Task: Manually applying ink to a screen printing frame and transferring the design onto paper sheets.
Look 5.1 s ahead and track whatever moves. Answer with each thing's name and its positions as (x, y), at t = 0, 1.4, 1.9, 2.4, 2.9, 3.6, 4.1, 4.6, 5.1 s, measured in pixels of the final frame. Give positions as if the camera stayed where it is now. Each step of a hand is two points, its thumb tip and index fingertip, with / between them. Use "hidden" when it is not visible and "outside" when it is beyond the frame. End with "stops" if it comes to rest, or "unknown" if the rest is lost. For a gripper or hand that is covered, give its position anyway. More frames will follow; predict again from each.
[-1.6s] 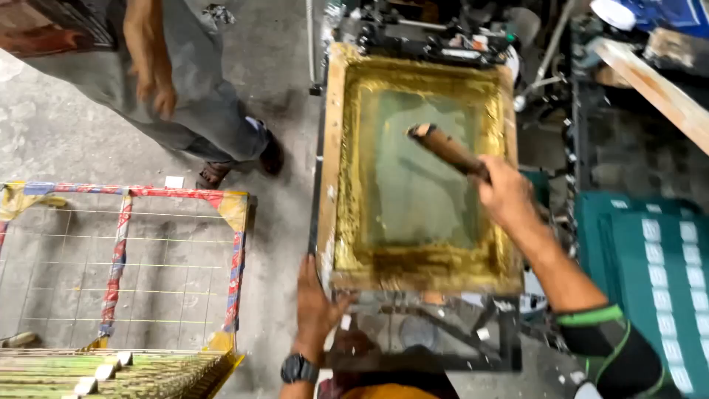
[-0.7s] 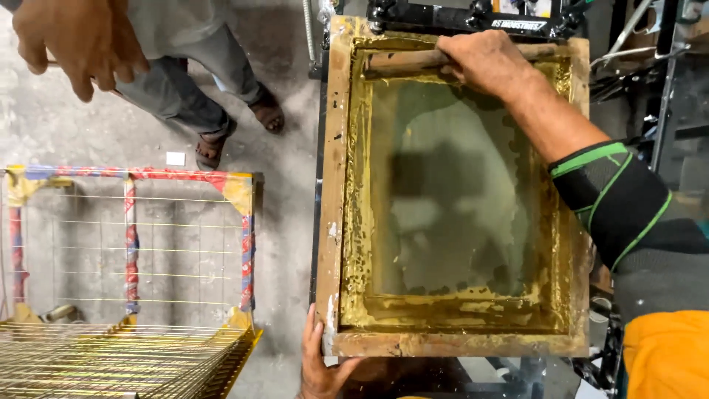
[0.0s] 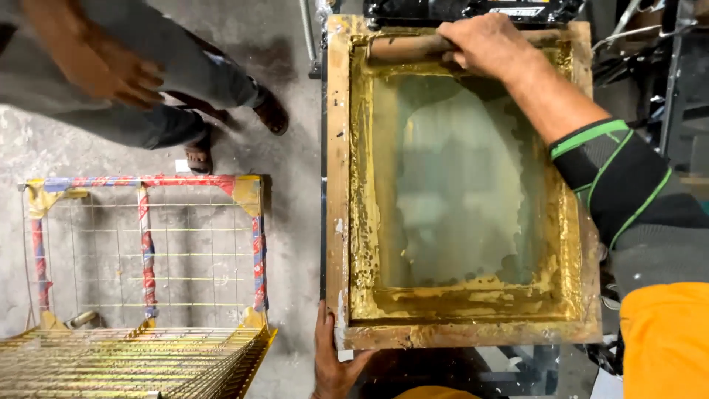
wooden squeegee: (465, 45) (449, 69) (473, 43) (457, 56) (451, 92) (491, 294) (480, 158) (484, 44) (484, 50)
left hand: (372, 348)/(326, 316) (371, 351)/(325, 319) (366, 354)/(318, 321) (375, 352)/(327, 317) (378, 348)/(332, 315) (369, 332)/(322, 303) (368, 341)/(325, 313) (367, 340)/(324, 309) (372, 346)/(328, 311)
right hand: (446, 59)/(449, 39) (433, 81)/(435, 66) (474, 52)/(474, 37) (458, 62)/(453, 51) (438, 108)/(444, 96) (491, 305)/(485, 286) (473, 165)/(472, 150) (470, 58)/(477, 39) (473, 55)/(474, 46)

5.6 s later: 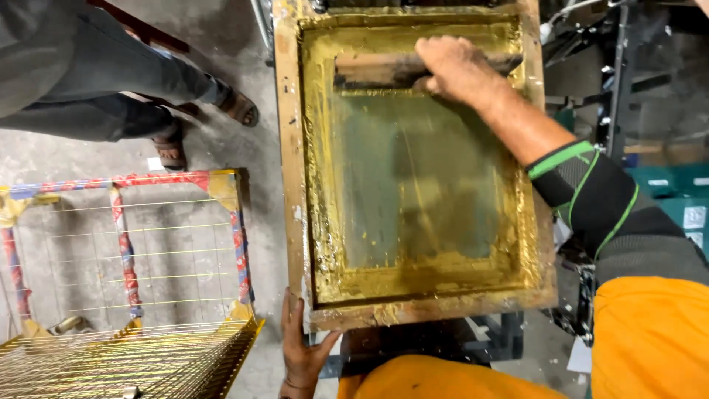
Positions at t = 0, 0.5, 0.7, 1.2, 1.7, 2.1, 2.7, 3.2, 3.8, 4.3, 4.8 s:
wooden squeegee: (428, 70) (434, 253) (426, 238) (421, 228) (406, 69) (515, 111) (407, 75) (400, 32) (415, 211) (435, 281) (426, 89)
wooden screen printing frame: (415, 155) (406, 152) (410, 173) (414, 168) (405, 172) (397, 166) (402, 164) (426, 174) (419, 158) (410, 171) (407, 166)
right hand: (428, 80)/(429, 55) (433, 265)/(432, 244) (432, 252)/(427, 233) (425, 227)/(421, 226) (405, 83)/(406, 61) (498, 112)/(529, 101) (416, 78)/(420, 65) (387, 48)/(388, 23) (403, 217)/(404, 216) (444, 284)/(427, 273) (414, 101)/(421, 81)

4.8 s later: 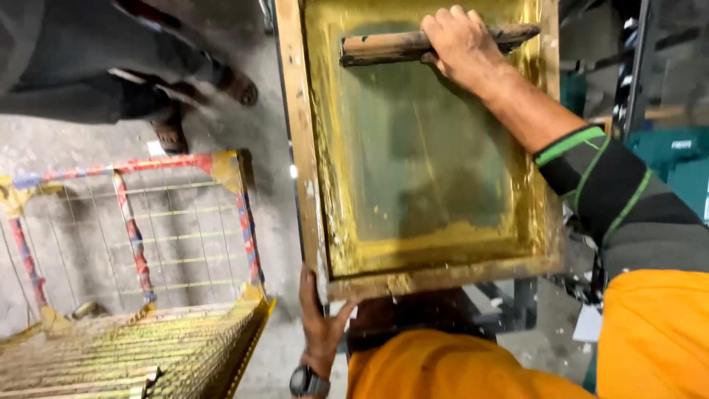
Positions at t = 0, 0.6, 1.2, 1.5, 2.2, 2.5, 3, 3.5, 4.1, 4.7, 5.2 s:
wooden squeegee: (439, 44) outside (447, 183) (447, 188) (432, 79) outside outside (434, 132) (438, 224) (417, 12) outside
wooden screen printing frame: (419, 127) (420, 126) (422, 112) (420, 139) (429, 128) (425, 132) (418, 141) (412, 127) (420, 148) (412, 135) (409, 131)
left hand: (354, 300)/(310, 275) (353, 297)/(304, 270) (351, 282)/(305, 259) (348, 283)/(297, 260) (352, 295)/(307, 275) (353, 300)/(304, 278) (346, 309)/(302, 287) (345, 298)/(301, 273) (345, 290)/(295, 266) (342, 300)/(295, 278) (338, 305)/(287, 284)
right hand: (427, 59)/(434, 36) outside (448, 202)/(448, 176) (450, 206)/(449, 187) (420, 93)/(426, 70) (408, 11)/outside outside (435, 147)/(429, 117) (438, 239)/(439, 216) (409, 30)/outside outside

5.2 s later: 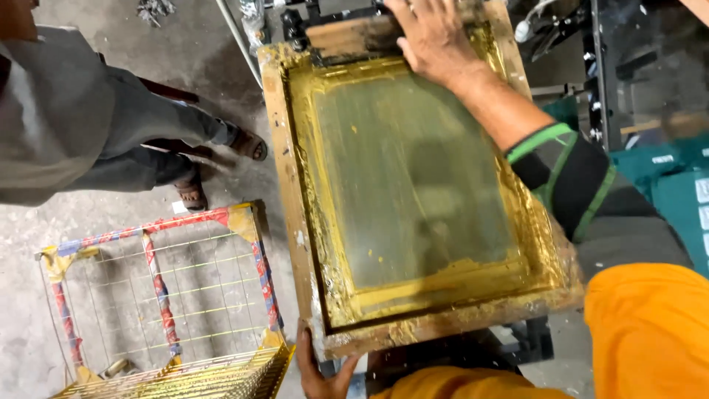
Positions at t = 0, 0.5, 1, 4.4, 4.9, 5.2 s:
wooden screen printing frame: (412, 172) (438, 220) (410, 190) hidden hidden (308, 62)
green sheet printed with QR codes: hidden hidden (390, 229) hidden (680, 226) (680, 226)
left hand: (357, 355)/(304, 336) (340, 366)/(280, 354) outside unknown

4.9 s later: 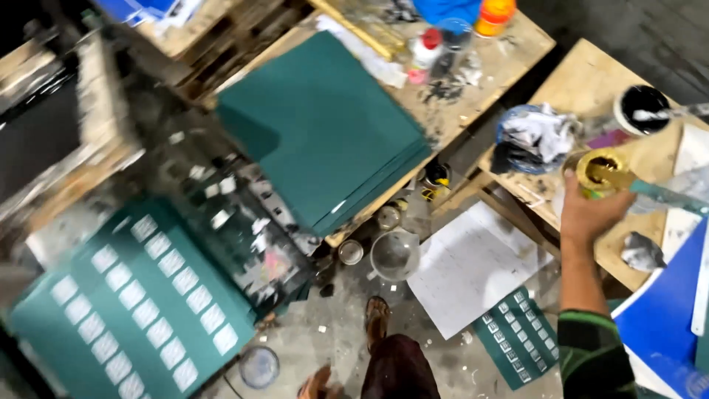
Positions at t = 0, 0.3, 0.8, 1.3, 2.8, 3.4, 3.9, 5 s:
gold ink can: (599, 174) (381, 257) outside outside outside outside outside outside
teal-handled spatula: (654, 192) (433, 225) outside outside outside outside outside outside
left hand: (337, 384)/(327, 361) (342, 393)/(288, 371) outside outside outside outside outside outside
right hand: (568, 170)/(619, 166) (388, 285)/(392, 242) outside outside outside outside outside outside

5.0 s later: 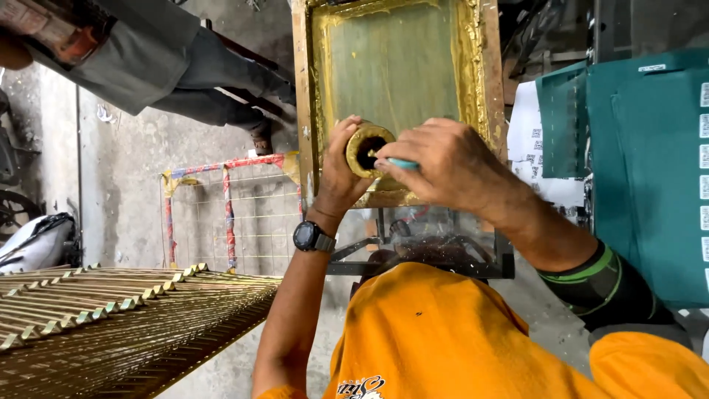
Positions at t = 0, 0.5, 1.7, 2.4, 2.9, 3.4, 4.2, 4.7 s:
gold ink can: (370, 151) (396, 147) hidden outside outside outside outside outside
teal-handled spatula: (393, 162) (432, 160) hidden outside outside outside outside outside
left hand: (384, 162)/(350, 125) (409, 164)/(384, 121) unknown
right hand: (385, 171)/(383, 159) (428, 165)/(421, 150) outside outside outside outside outside outside

